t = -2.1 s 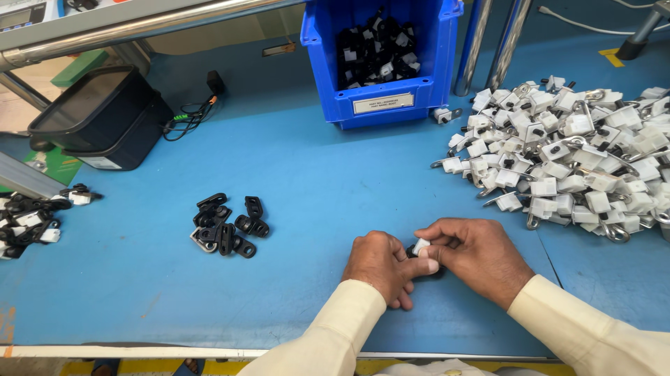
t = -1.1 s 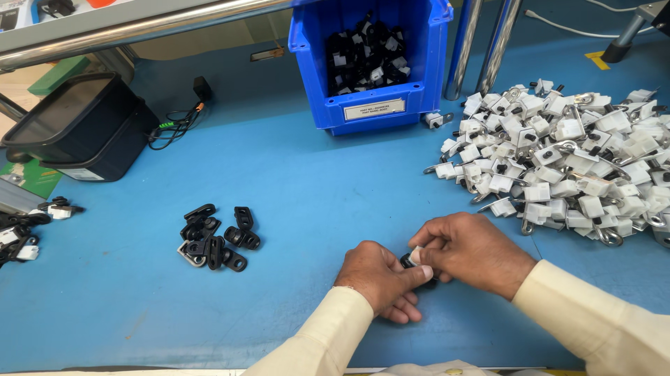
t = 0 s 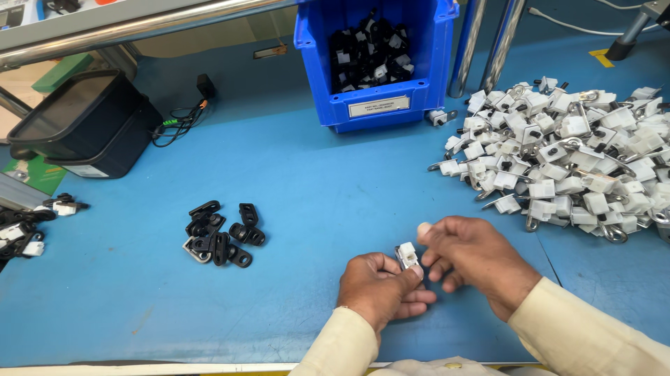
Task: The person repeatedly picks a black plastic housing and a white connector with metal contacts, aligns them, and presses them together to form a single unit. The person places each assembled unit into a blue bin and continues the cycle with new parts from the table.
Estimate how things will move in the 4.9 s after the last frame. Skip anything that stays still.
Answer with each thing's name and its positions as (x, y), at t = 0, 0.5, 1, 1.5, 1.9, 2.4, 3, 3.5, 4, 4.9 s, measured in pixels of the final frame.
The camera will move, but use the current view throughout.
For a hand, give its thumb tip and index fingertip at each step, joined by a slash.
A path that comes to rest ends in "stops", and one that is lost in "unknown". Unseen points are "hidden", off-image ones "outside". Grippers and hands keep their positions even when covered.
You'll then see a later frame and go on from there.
white connector with metal contact: (407, 255) (401, 255) (393, 250) (402, 246) (398, 247) (396, 243) (419, 242) (432, 237) (434, 249) (431, 266)
black plastic housing: (404, 261) (411, 268) (397, 253) (408, 251) (406, 248) (402, 241) (417, 236) (431, 231) (430, 247) (423, 263)
left hand: (417, 267)/(404, 273) (414, 268)/(402, 250) (403, 264)/(392, 247) (409, 258)/(396, 230) (404, 258)/(399, 239) (407, 248)/(393, 235) (404, 237)/(414, 247) (426, 238)/(424, 250) (428, 251)/(426, 262) (438, 263)/(428, 266)
right hand: (422, 232)/(423, 251) (410, 246)/(420, 271) (416, 270)/(407, 259) (417, 250)/(413, 266) (425, 241)/(415, 270) (429, 239)/(414, 261) (449, 214)/(436, 232) (442, 233)/(438, 248) (444, 237)/(438, 256) (438, 245)/(443, 266)

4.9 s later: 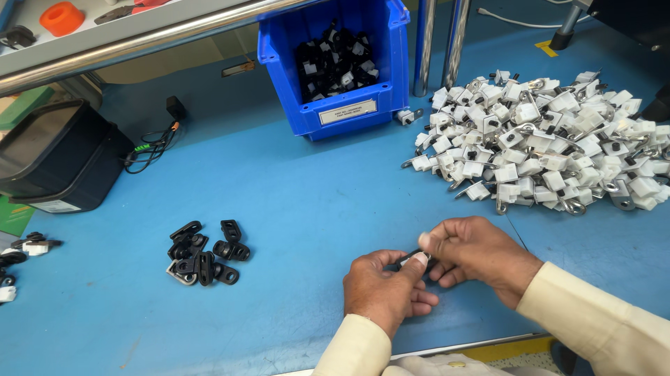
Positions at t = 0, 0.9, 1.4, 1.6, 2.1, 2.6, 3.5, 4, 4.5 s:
white connector with metal contact: (417, 259) (420, 243) (420, 240) (427, 240) (408, 261) hidden hidden hidden hidden
black plastic housing: (409, 257) (421, 238) (419, 236) (418, 237) (411, 268) hidden hidden hidden hidden
white connector with metal contact: (421, 163) (421, 163) (421, 163) (421, 163) (421, 163) (423, 163) (414, 229) (425, 223) (414, 228)
black plastic housing: (231, 230) (231, 230) (231, 230) (231, 230) (231, 230) (231, 230) (325, 227) (374, 243) (409, 244)
left hand: (422, 255)/(414, 260) (429, 237)/(419, 246) (428, 242)/(417, 242) (437, 255)/(404, 218) (411, 279)/(397, 265) (241, 247)/(246, 239) (327, 219)/(317, 220) (369, 238)/(360, 243) (399, 237)/(390, 241)
right hand: (421, 238)/(429, 258) (447, 221)/(434, 240) (442, 251)/(427, 219) (444, 235)/(427, 226) (415, 247)/(410, 250) (429, 163)/(417, 158) (411, 250)/(402, 239) (425, 232)/(425, 211) (416, 235)/(417, 220)

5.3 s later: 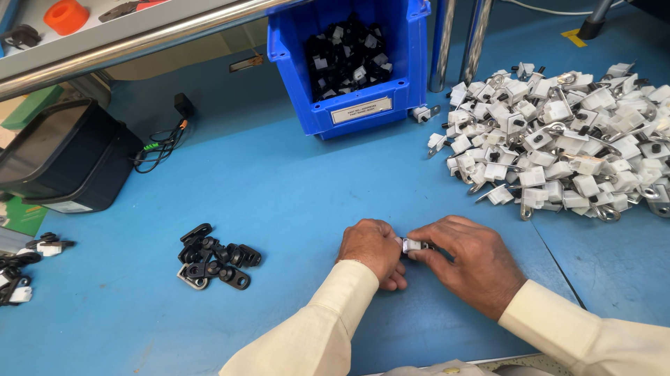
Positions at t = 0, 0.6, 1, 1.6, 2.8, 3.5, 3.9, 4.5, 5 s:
white connector with metal contact: (411, 245) (410, 237) (408, 231) (405, 233) (407, 231) (403, 253) (397, 260) (406, 251) (405, 250)
black plastic housing: (406, 249) (402, 241) (404, 238) (414, 250) (408, 241) (428, 268) (404, 265) (413, 254) (412, 251)
left hand: (394, 238)/(400, 250) (413, 250)/(397, 257) (426, 246)/(403, 260) (398, 238)/(402, 258) (420, 241)/(423, 259) (418, 263)/(403, 244) (411, 269)/(398, 255) (417, 262)/(407, 244) (417, 260)/(399, 246)
right hand: (417, 257)/(413, 238) (411, 245)/(402, 223) (415, 234)/(405, 222) (406, 235)/(398, 220) (406, 226)/(411, 235) (407, 240)/(422, 260) (418, 254)/(415, 254) (422, 250)/(421, 264) (421, 252)/(420, 265)

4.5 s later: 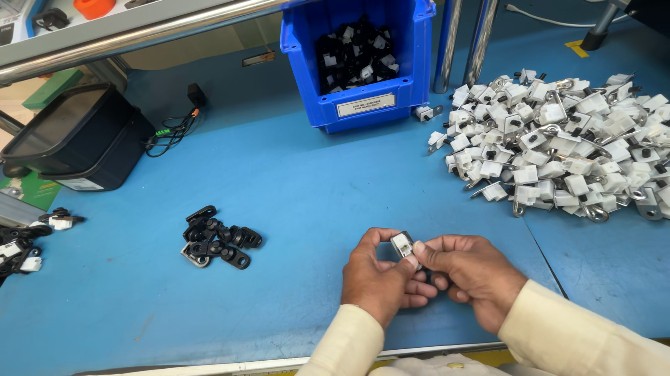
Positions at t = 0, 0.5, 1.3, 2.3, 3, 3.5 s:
white connector with metal contact: (402, 245) (401, 245) (416, 243) (428, 227) (423, 238) (425, 251)
black plastic housing: (408, 245) (407, 244) (420, 238) (424, 223) (420, 233) (419, 247)
left hand: (412, 256)/(403, 239) (413, 255)/(396, 241) (417, 245)/(413, 245) (424, 232)/(423, 240) (428, 240)/(423, 234) (430, 250)/(421, 247)
right hand: (418, 245)/(416, 259) (417, 247)/(415, 260) (433, 224)/(423, 230) (441, 219)/(436, 238) (438, 222)/(435, 234) (429, 228)/(432, 243)

